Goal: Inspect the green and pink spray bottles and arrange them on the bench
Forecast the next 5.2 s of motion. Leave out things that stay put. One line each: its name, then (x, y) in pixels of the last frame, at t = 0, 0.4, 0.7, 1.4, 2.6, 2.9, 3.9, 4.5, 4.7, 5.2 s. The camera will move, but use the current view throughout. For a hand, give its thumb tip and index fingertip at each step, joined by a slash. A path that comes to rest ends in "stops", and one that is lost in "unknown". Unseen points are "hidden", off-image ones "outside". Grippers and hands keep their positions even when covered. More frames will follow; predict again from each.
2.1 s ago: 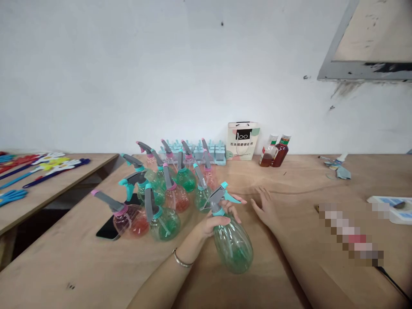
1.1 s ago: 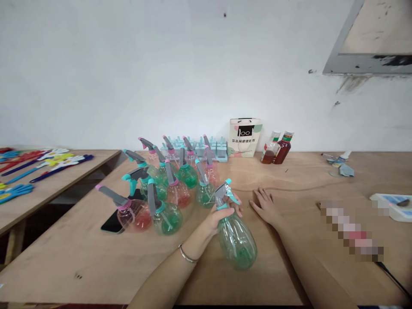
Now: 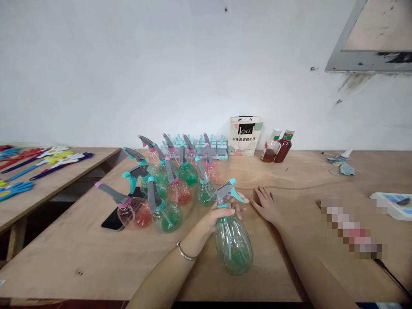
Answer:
green spray bottle: (232, 238) (234, 241) (236, 216) (277, 174) (284, 159) stops
green spray bottle: (206, 190) (206, 190) (206, 190) (206, 190) (205, 189) (225, 199) (251, 201) (248, 205) (245, 206) (249, 213)
pink spray bottle: (213, 172) (213, 172) (213, 172) (213, 172) (213, 172) (213, 172) (215, 182) (211, 192) stops
left hand: (236, 211)/(240, 202) (237, 215)/(241, 207) (242, 201)/(236, 190) (218, 205)/(212, 190) (214, 196)/(193, 182) (231, 209)/(216, 191) (223, 193)/(208, 178) (219, 203)/(208, 186) stops
right hand: (252, 200)/(255, 190) (253, 196)/(253, 189) (247, 229)/(241, 204) (269, 177)/(286, 172) (282, 174)/(295, 168) (240, 188)/(239, 176) (252, 162)/(238, 168) (249, 166)/(240, 171) (245, 170)/(233, 174) (242, 178)/(232, 183)

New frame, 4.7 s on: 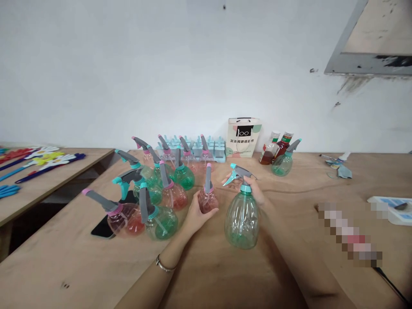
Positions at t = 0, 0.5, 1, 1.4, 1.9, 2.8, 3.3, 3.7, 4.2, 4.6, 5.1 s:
green spray bottle: (242, 216) (246, 225) (237, 225) (236, 227) (297, 178) stops
pink spray bottle: (207, 198) (208, 198) (208, 198) (207, 198) (207, 198) (208, 198) (215, 201) (232, 196) (252, 203) (251, 211) (249, 217)
pink spray bottle: (206, 158) (206, 158) (206, 158) (206, 158) (206, 158) (206, 158) (206, 158) (206, 158) (206, 158) (209, 163) (214, 170)
left hand: (216, 208)/(203, 191) (216, 209)/(204, 191) (216, 208)/(203, 191) (216, 208)/(204, 191) (216, 209)/(203, 191) (216, 210)/(204, 192) (223, 215)/(209, 192) (220, 213)/(215, 193) (215, 163)/(198, 154) (213, 168)/(200, 160) (221, 176)/(211, 167)
right hand: (242, 176)/(230, 180) (239, 185)/(229, 189) (239, 183)/(230, 187) (239, 184)/(227, 191) (306, 158)/(309, 156) (302, 177)/(320, 173) (210, 194)/(216, 166) (232, 174)/(229, 167) (248, 166)/(237, 162) (242, 170)/(226, 172) (239, 176)/(224, 177)

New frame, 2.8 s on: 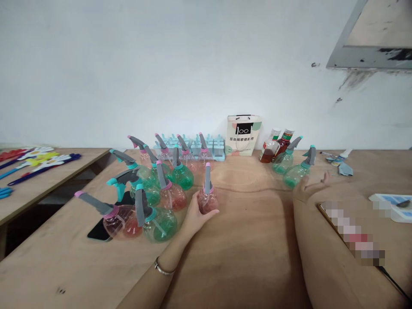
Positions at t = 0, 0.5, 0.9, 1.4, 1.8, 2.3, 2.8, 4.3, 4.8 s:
pink spray bottle: (207, 198) (213, 203) (231, 196) (254, 204) (255, 213) (253, 219) (249, 228) (232, 221) (254, 197)
pink spray bottle: (205, 157) (205, 157) (205, 157) (205, 157) (207, 162) (213, 170) (210, 198) stops
left hand: (216, 210)/(203, 191) (223, 215)/(208, 191) (219, 213)/(215, 193) (214, 162)/(197, 153) (212, 167)/(199, 159) (220, 175)/(210, 165) (220, 209)/(204, 188) stops
right hand: (303, 175)/(321, 171) (209, 194)/(215, 165) (232, 173)/(229, 166) (248, 165)/(237, 160) (242, 170)/(225, 171) (239, 175)/(224, 177) (232, 178)/(230, 184) (227, 179)/(222, 182) (249, 168)/(247, 163)

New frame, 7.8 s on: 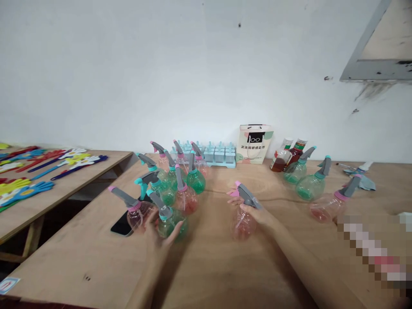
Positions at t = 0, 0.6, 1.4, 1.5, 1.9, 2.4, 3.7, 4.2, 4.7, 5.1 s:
pink spray bottle: (244, 220) (251, 230) (246, 244) (248, 245) (248, 248) (245, 242) hidden (352, 240) (347, 237) (347, 237)
green spray bottle: (171, 223) (213, 211) (210, 211) (210, 210) (209, 210) (209, 209) (210, 210) (210, 211) (221, 212) (232, 224)
left hand: (179, 220)/(159, 211) (220, 214)/(213, 198) (215, 212)/(207, 196) (215, 212)/(208, 196) (215, 212)/(208, 196) (215, 212)/(208, 196) (215, 212)/(208, 197) (215, 213)/(208, 197) (226, 224)/(215, 198) (232, 241)/(228, 208)
right hand: (238, 204)/(229, 187) (247, 195)/(233, 193) (237, 198)/(236, 202) (237, 198)/(234, 201) (236, 199)/(231, 204) (239, 193)/(232, 198) unknown

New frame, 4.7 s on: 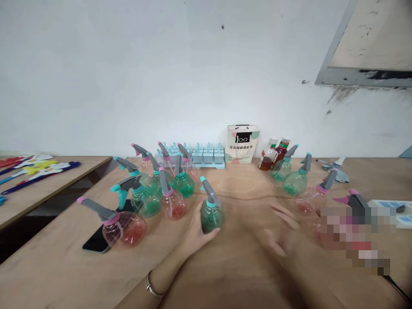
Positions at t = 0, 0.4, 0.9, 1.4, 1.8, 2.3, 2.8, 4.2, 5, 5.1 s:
green spray bottle: (211, 215) (221, 226) (236, 229) (233, 237) (233, 229) (229, 230) (231, 232) (266, 171) stops
pink spray bottle: (173, 203) (173, 203) (173, 203) (172, 204) (173, 203) (177, 202) (178, 201) (218, 220) (218, 216) (217, 216)
left hand: (216, 227)/(204, 200) (223, 243)/(218, 209) (168, 204)/(139, 198) (175, 199)/(158, 193) (183, 201)/(165, 193) (186, 204)/(171, 193) (188, 204)/(173, 193) (222, 237)/(213, 205) (218, 234)/(214, 204) (212, 225)/(208, 200)
right hand: (249, 223)/(256, 203) (212, 212)/(208, 190) (227, 188)/(215, 190) (226, 193)/(215, 199) (230, 188)/(223, 192) (230, 190)/(224, 193) (225, 194)/(220, 200) (257, 176)/(275, 173) (211, 214)/(215, 188) (213, 210)/(216, 186)

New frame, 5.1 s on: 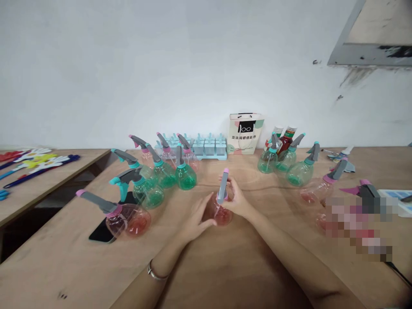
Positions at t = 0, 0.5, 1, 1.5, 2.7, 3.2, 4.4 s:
pink spray bottle: (221, 208) (237, 202) (239, 200) (242, 203) (239, 217) (239, 218) (281, 176)
green spray bottle: (185, 176) (183, 174) (194, 175) (204, 194) stops
left hand: (215, 216)/(210, 191) (192, 180)/(172, 170) (199, 181)/(184, 168) (199, 200)/(197, 195) stops
right hand: (216, 202)/(219, 178) (230, 186)/(226, 180) (234, 180)/(233, 179) (243, 176)/(236, 169) (232, 178)/(233, 187) (231, 180)/(232, 190) (281, 161)/(287, 158)

